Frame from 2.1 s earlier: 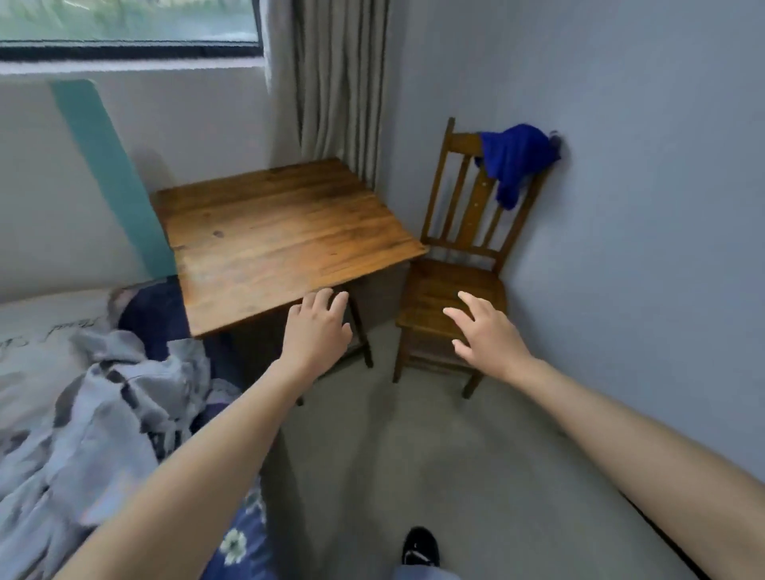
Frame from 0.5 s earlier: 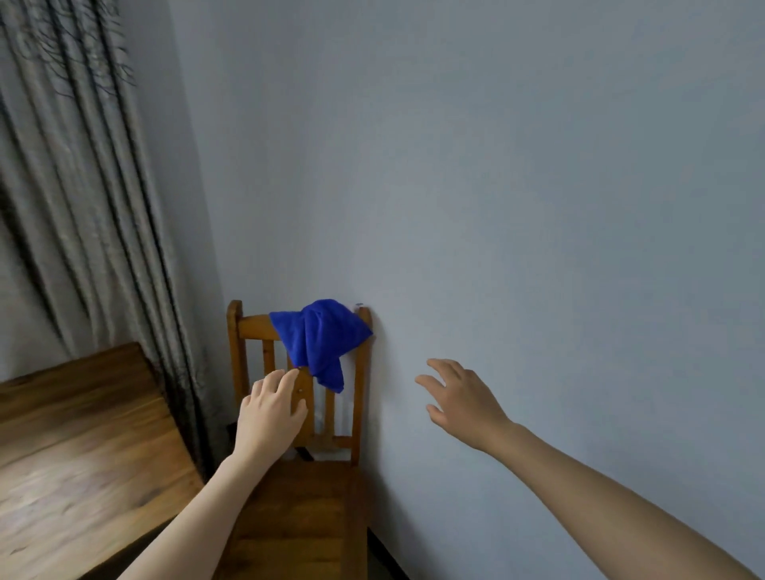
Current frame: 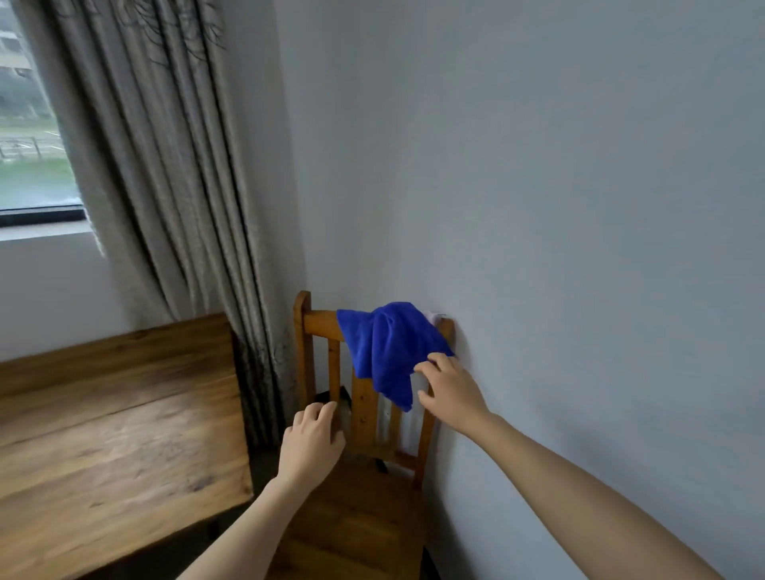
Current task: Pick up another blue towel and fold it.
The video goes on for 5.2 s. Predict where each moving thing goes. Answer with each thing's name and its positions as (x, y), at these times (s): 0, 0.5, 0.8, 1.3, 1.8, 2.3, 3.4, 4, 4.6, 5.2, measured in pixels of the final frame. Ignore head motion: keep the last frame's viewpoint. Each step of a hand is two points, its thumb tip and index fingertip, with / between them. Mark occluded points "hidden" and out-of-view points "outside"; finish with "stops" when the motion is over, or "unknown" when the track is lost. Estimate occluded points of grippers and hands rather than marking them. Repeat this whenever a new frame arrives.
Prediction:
blue towel: (391, 344) (381, 343) (376, 348) (387, 351) (365, 460) (416, 503) (345, 492) (344, 440) (364, 409) (387, 393)
left hand: (343, 422)/(335, 389) (339, 372)/(329, 348) (349, 331)/(345, 304) (355, 316)/(362, 313) (311, 400)/(323, 397) (383, 460)/(383, 456) (352, 421)/(348, 414) (326, 374)/(336, 390) (288, 436)/(288, 413) (339, 421)/(342, 418)
right hand: (416, 383)/(413, 357) (397, 326)/(396, 304) (399, 328)/(397, 316) (419, 364)/(416, 355) (434, 418)/(425, 412) (389, 432)/(386, 425) (353, 392)/(344, 395) (331, 352)/(328, 358) (386, 247)/(379, 252) (377, 221)/(370, 225)

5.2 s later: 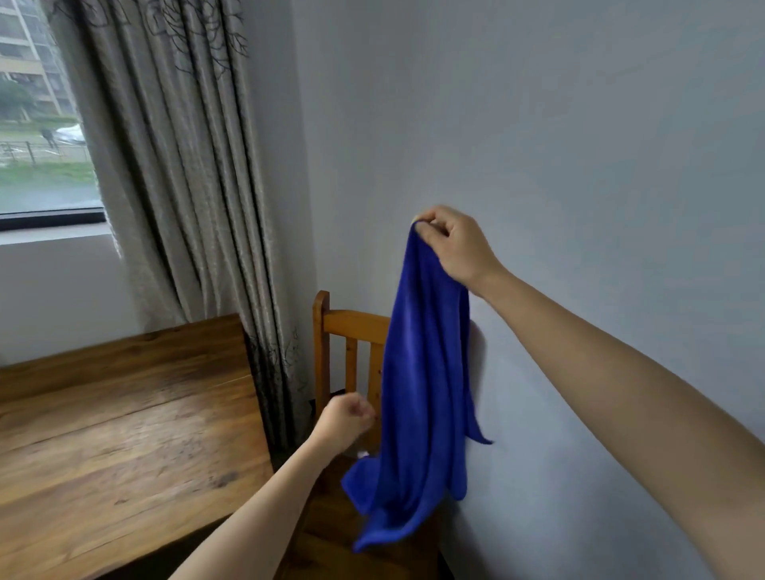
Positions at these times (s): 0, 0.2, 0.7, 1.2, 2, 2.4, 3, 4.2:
blue towel: (424, 389) (420, 385) (383, 414) (363, 413) (338, 356) (345, 350) (414, 545) (370, 539)
left hand: (372, 417)/(375, 415) (389, 408)/(379, 382) (385, 308)/(388, 305) (341, 290)/(343, 287) (249, 250)/(235, 249) (240, 281)/(228, 285) (305, 561)/(300, 562) (304, 578)/(303, 572)
right hand: (418, 223)/(410, 227) (424, 214)/(418, 220) (396, 325)/(387, 319) (371, 398)/(372, 394) (434, 278)/(436, 284) (460, 264)/(471, 266) (486, 461)/(491, 461) (408, 481)/(410, 486)

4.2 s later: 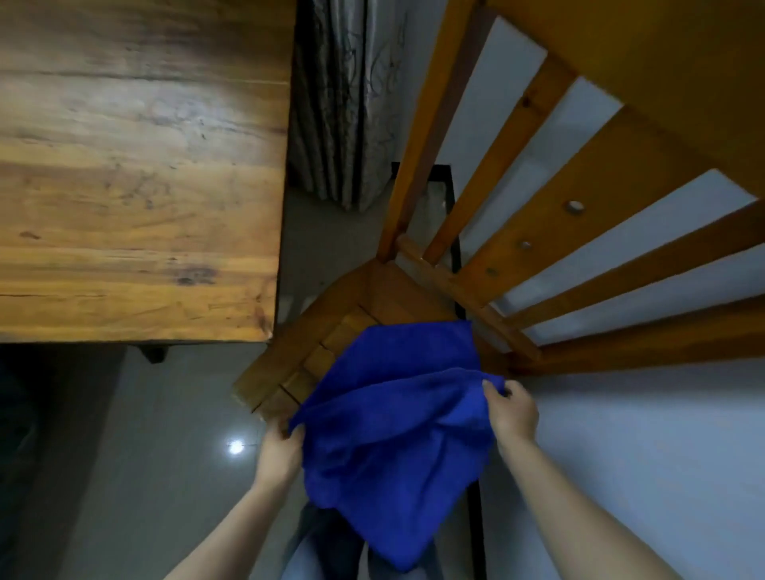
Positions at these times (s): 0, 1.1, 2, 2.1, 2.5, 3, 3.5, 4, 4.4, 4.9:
blue towel: (400, 428) (412, 441) (397, 423) (396, 424) (396, 425) (399, 427) (400, 422) (392, 418) (393, 416) (392, 428)
left hand: (300, 426)/(301, 417) (346, 427)/(342, 422) (335, 432)/(316, 404) (328, 426)/(310, 398) (344, 438)/(333, 418) (300, 432)/(309, 425) (292, 358)/(303, 361) (299, 342)/(308, 343) (307, 336)/(301, 331) (313, 367)/(312, 359)
right hand: (489, 380)/(489, 388) (419, 409)/(415, 374) (440, 392)/(430, 360) (449, 391)/(440, 356) (450, 386)/(439, 347) (474, 394)/(474, 387) (505, 357)/(514, 359) (478, 358)/(483, 344) (473, 338)/(484, 336) (463, 354)/(462, 346)

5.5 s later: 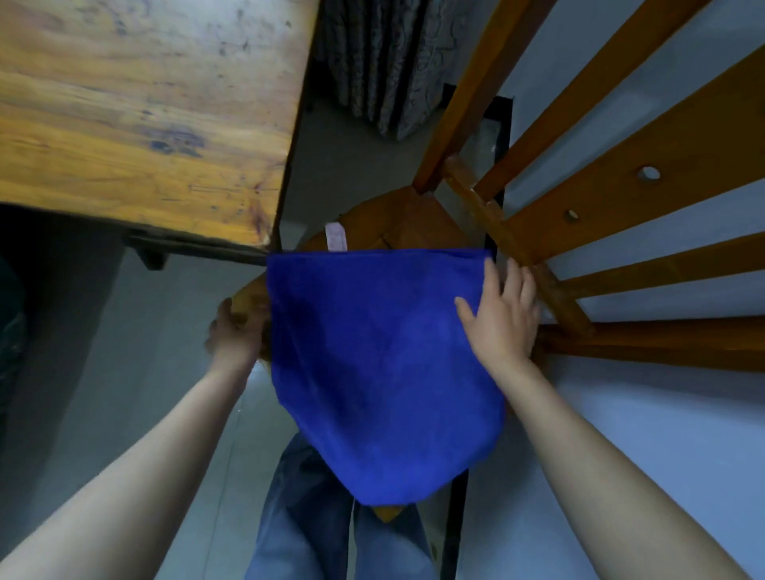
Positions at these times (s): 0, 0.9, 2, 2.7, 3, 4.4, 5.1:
blue towel: (382, 365) (384, 367) (392, 449) (388, 429) (386, 406) (432, 385) (378, 372)
left hand: (266, 302)/(233, 294) (286, 425)/(289, 422) (271, 556)/(253, 555) (248, 493)/(254, 477) (242, 395)/(254, 389) (344, 408)/(337, 367) (314, 350)/(323, 344)
right hand: (462, 297)/(491, 261) (489, 450)/(486, 451) (553, 512)/(563, 506) (543, 445)/(537, 443) (531, 365)/(520, 375) (536, 406)/(551, 406) (357, 399)/(367, 403)

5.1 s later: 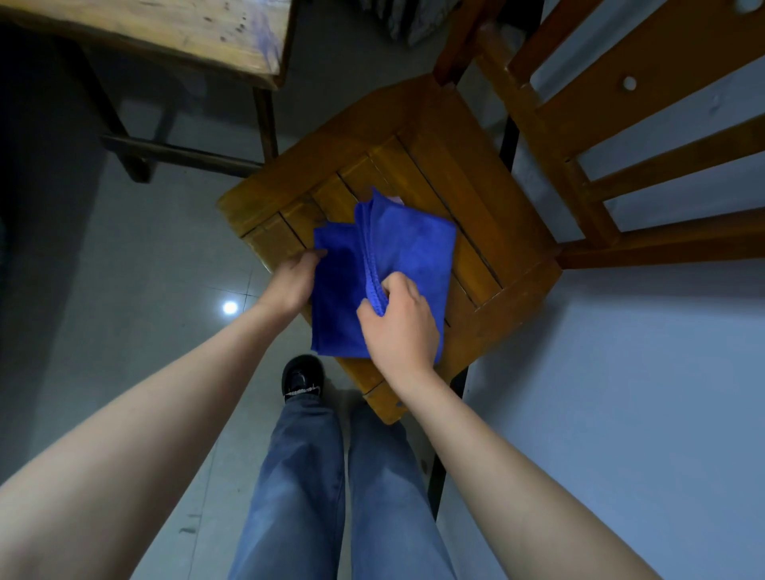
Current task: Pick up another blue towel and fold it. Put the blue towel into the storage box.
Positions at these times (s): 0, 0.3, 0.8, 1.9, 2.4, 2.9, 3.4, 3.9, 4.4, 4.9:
blue towel: (388, 273) (379, 285) (377, 291) (397, 343) (414, 343) (526, 298) hidden hidden hidden hidden
left hand: (320, 249)/(328, 248) (301, 231)/(321, 242) (368, 316)/(349, 264) (348, 391)/(379, 367) (357, 379)/(373, 361) (229, 317)/(288, 232) unknown
right hand: (368, 293)/(379, 297) (342, 310)/(350, 305) (383, 319)/(409, 274) (419, 438)/(415, 398) (450, 391)/(444, 383) (689, 270)/(673, 240) unknown

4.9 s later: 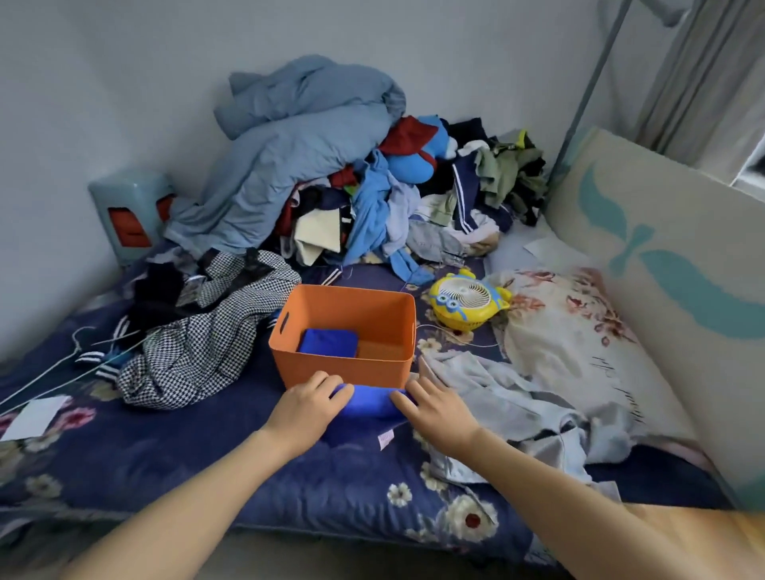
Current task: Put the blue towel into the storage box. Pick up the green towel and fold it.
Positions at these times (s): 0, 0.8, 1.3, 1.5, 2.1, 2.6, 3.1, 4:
blue towel: (368, 402) (349, 287) (359, 291) (336, 302) (325, 350) (324, 339) stops
left hand: (309, 416)/(342, 387) (325, 280)/(340, 281) (335, 287)/(347, 289) (313, 305)/(322, 311) (309, 359)/(318, 347) (308, 301)/(315, 289) (317, 213)/(326, 194) (180, 257)/(170, 238)
right hand: (415, 398)/(401, 387) (379, 302)/(374, 286) (379, 306)/(379, 294) (354, 328)/(350, 322) (342, 364)/(337, 355) (360, 306)/(361, 301) (375, 205)/(375, 189) (281, 254)/(262, 228)

